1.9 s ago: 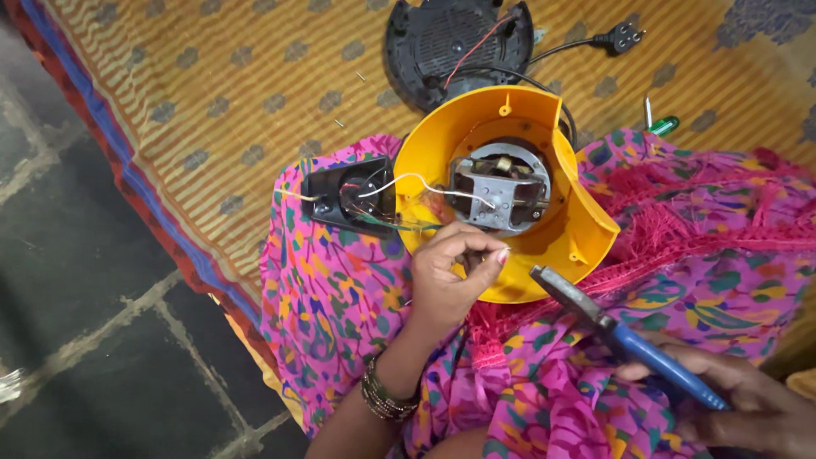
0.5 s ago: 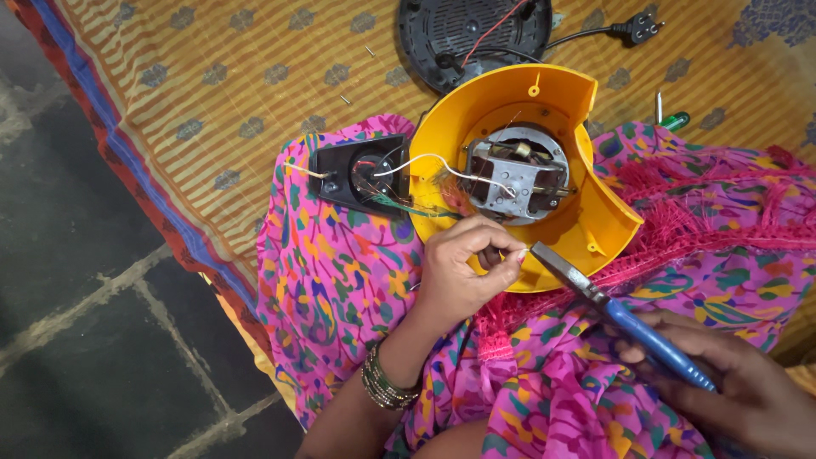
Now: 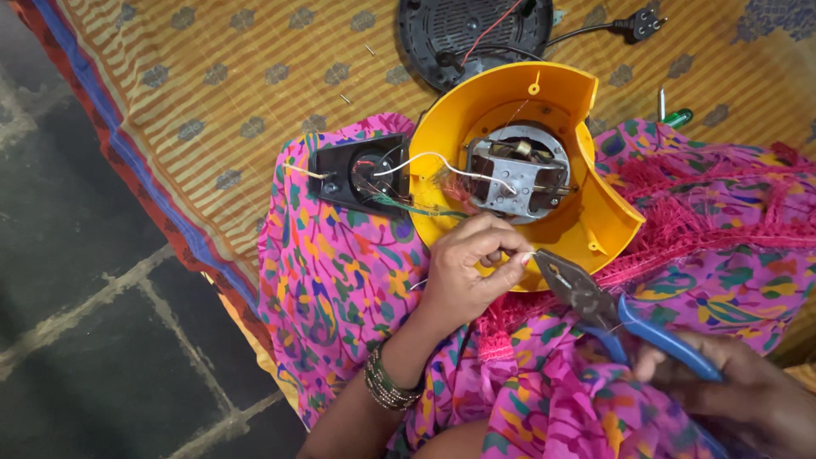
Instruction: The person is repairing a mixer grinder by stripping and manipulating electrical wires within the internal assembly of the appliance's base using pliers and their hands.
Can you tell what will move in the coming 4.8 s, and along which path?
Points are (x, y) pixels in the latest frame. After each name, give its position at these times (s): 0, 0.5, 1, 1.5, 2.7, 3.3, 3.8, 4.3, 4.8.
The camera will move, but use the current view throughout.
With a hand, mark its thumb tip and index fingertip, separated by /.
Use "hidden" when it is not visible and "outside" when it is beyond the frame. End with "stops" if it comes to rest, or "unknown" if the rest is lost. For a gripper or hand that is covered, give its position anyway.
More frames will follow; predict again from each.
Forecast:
blue-handled pliers: (612, 316) (611, 311) (603, 314) (606, 310) (603, 313) (603, 306) (625, 298) (619, 304) (614, 309)
short white wire piece: (523, 255) (519, 254) (518, 254) (518, 250) (514, 248) (517, 249) (511, 238) stops
left hand: (524, 259)/(521, 249) (521, 258)/(517, 249) (521, 257)/(515, 249) (518, 256)/(514, 249) (515, 250)/(512, 247) (516, 255)/(512, 249) (506, 242)/(510, 235) (506, 241)/(508, 234) (511, 245)/(512, 237)
right hand: (681, 404)/(649, 365) (690, 420)/(628, 358) (670, 404)/(605, 344) (659, 388)/(623, 341) (670, 416)/(615, 345) (672, 408)/(604, 340) (676, 403)/(628, 345) (681, 407)/(626, 350) (681, 412)/(628, 359)

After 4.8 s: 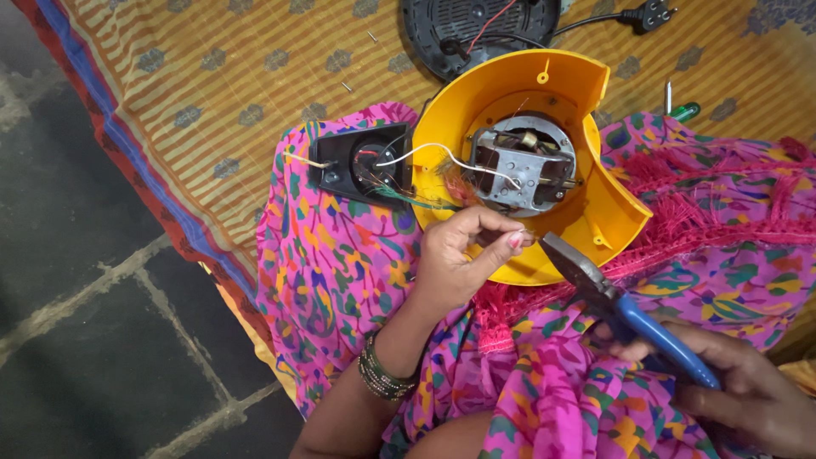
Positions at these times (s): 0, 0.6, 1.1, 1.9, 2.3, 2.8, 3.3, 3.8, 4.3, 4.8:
blue-handled pliers: (618, 305) (644, 306) (645, 328) (646, 368) (648, 365) (659, 354) (668, 371) (660, 372) (669, 386) (660, 356)
short white wire piece: (520, 235) (525, 244) (537, 255) (594, 332) (602, 331) (614, 333) (648, 335) (650, 341) (635, 338) (627, 343)
left hand: (515, 239)/(516, 231) (530, 244)/(526, 238) (535, 251)/(533, 245) (593, 335)/(578, 319) (611, 341)/(590, 322) (615, 339)/(611, 324) (635, 346)/(640, 327) (649, 357)/(649, 346) (626, 346)/(619, 335) (623, 350)/(610, 342)
right hand: (685, 409)/(632, 356) (695, 389)/(691, 345) (713, 414)/(705, 359) (659, 448)/(637, 411) (643, 427)/(639, 415) (638, 414)/(649, 366) (767, 452)/outside (679, 439)/(645, 429) outside/(628, 403) (623, 384)/(661, 342)

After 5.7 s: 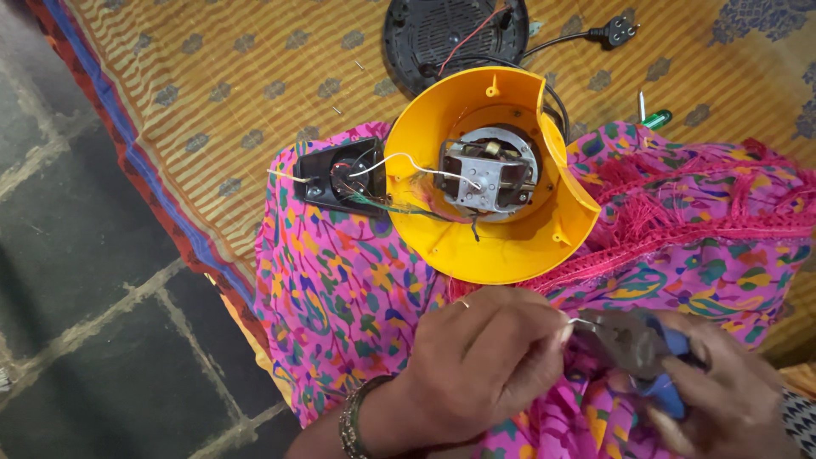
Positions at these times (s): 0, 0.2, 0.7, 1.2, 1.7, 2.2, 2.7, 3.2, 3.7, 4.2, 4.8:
blue-handled pliers: (641, 353) (641, 365) (638, 374) (630, 367) (637, 355) (630, 374) (641, 375) (647, 364) (635, 379) (622, 366) (666, 342)
short white wire piece: (567, 324) (583, 338) (575, 332) (572, 325) (557, 324) (552, 316) (574, 319) (582, 366) (571, 319) (565, 299) (562, 336)
left hand: (558, 329)/(546, 320) (571, 344)/(566, 329) (572, 346)/(555, 334) (569, 333)/(558, 324) (544, 336)/(563, 313) (531, 336)/(547, 319) (537, 330)/(560, 316) (570, 372)/(561, 378) (565, 328)/(561, 308) (540, 299)/(563, 290) (554, 337)/(546, 335)
right hand: (641, 391)/(645, 341) (623, 405)/(625, 354) (615, 417)/(610, 345) (611, 412)/(599, 352) (624, 397)/(626, 352) outside/(624, 424) outside/(653, 439) (622, 378)/(618, 342) (702, 451)/outside (635, 450)/(595, 439) (629, 384)/(613, 313)

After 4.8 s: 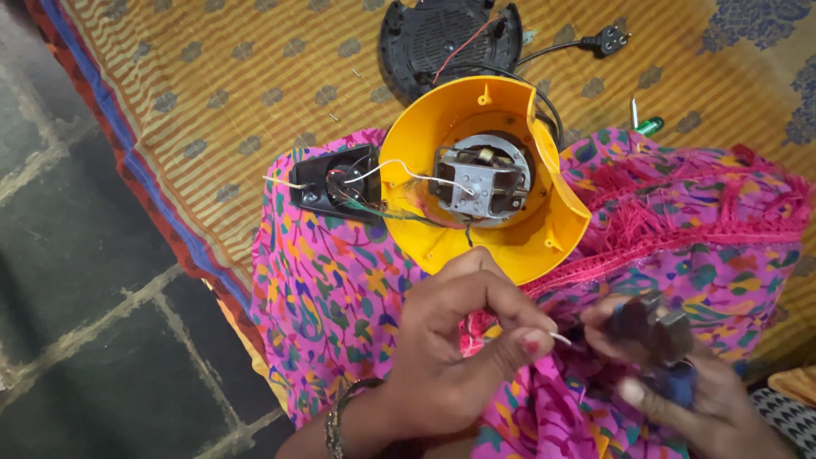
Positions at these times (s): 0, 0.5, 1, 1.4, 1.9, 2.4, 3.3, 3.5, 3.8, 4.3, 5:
blue-handled pliers: (658, 344) (654, 340) (654, 343) (646, 350) (646, 416) (632, 378) (635, 344) (635, 348) (641, 367) (651, 432) (639, 354)
short white wire piece: (552, 335) (554, 334) (551, 335) (563, 340) (566, 352) (545, 330) (537, 328) (536, 328) (546, 344) (566, 379) (532, 325)
left hand: (544, 336)/(537, 335) (550, 338)/(539, 327) (544, 337)/(535, 331) (523, 357)/(546, 324) (541, 363)/(559, 341) (526, 330)/(529, 326) (531, 326)/(524, 324) (534, 325)/(524, 325) (522, 337)/(535, 331) (530, 386)/(563, 372) (502, 320)/(520, 317)
right hand: (622, 386)/(606, 316) (664, 362)/(667, 326) (662, 377)/(674, 328) (656, 375)/(661, 332) (658, 428)/(651, 404) (633, 416)/(606, 375) (647, 395)/(659, 341) (646, 394)/(660, 344) (653, 406)/(655, 362) outside (679, 416)/(662, 372)

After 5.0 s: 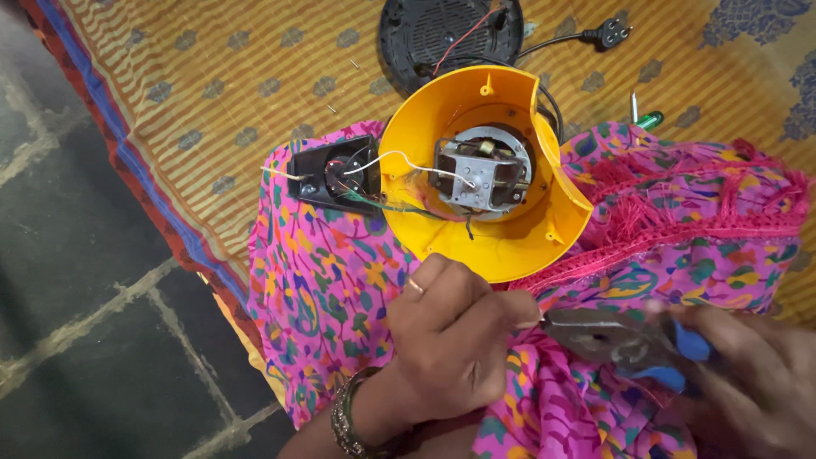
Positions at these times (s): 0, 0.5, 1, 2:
blue-handled pliers: (637, 347) (626, 399) (658, 354) (619, 380)
short white wire piece: (537, 317) (553, 336) (510, 292) (555, 320)
left hand: (506, 313)/(525, 310) (510, 313)/(544, 317) (493, 286)/(496, 287) (524, 329)/(536, 319)
right hand: (676, 407)/(660, 364) outside/(623, 432) (641, 412)/(612, 326) (599, 429)/(576, 383)

